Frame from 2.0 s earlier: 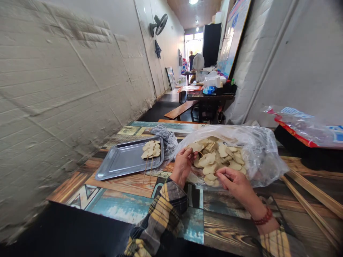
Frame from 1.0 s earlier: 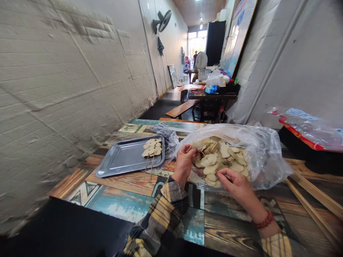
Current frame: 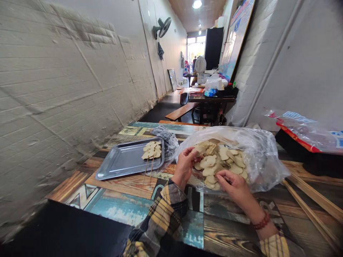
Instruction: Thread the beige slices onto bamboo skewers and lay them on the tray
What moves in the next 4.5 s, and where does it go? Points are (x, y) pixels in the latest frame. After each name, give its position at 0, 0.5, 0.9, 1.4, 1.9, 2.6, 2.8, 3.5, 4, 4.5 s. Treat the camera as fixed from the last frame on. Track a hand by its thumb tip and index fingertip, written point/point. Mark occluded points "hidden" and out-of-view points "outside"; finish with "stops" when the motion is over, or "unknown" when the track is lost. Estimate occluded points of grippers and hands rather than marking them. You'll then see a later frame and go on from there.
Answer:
beige slice: (199, 148) (197, 151) (197, 151) (198, 151) (198, 152) (200, 153) (199, 153) (200, 153) (201, 152) (208, 155)
left hand: (200, 151)/(195, 150) (197, 151)/(193, 153) (197, 152)/(194, 153) (198, 153)/(195, 153) (199, 153)/(195, 154) (204, 155)/(200, 156) (203, 155)/(199, 156) (201, 153)/(198, 159) (203, 153)/(201, 155) (210, 159)/(209, 156)

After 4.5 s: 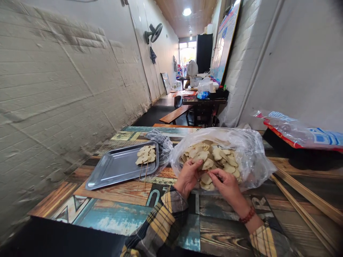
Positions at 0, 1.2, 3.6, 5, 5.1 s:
bamboo skewer with beige slices: (207, 166) (204, 168) (222, 155) (204, 172) (204, 172)
beige slice: (202, 157) (200, 161) (221, 150) (201, 167) (201, 167)
left hand: (204, 160)/(203, 158) (199, 155)/(200, 158) (191, 166)/(193, 163) (185, 152)/(180, 152) (185, 152)/(180, 153)
right hand: (209, 173)/(208, 178) (207, 173)/(206, 181) (224, 164)/(221, 168) (212, 179)/(214, 187) (212, 180)/(213, 187)

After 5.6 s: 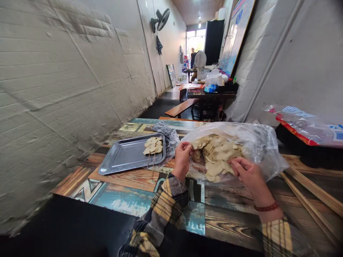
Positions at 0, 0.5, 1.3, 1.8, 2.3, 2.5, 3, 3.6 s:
bamboo skewer with beige slices: (223, 153) (233, 145) (233, 145) (235, 144) (237, 143) (235, 145) (217, 161) (214, 163)
beige slice: (221, 148) (232, 140) (232, 140) (234, 139) (236, 138) (233, 140) (215, 156) (211, 159)
beige slice: (218, 141) (230, 134) (229, 135) (232, 133) (234, 132) (231, 134) (210, 152) (207, 154)
beige slice: hidden hidden hidden hidden (204, 149) (206, 149) (198, 147) (194, 143)
left hand: (193, 145)/(189, 145) (201, 159)/(205, 159) (210, 167)/(212, 169) (210, 169)/(210, 169) (208, 151)/(201, 150) (208, 151)/(204, 150) (202, 150)/(198, 144) (195, 147)/(192, 140)
right hand: (231, 161)/(228, 165) (240, 155)/(237, 159) (239, 154)/(234, 158) (241, 154)/(236, 157) (243, 153)/(238, 157) (239, 155)/(235, 159) (224, 168)/(225, 174) (221, 171)/(222, 178)

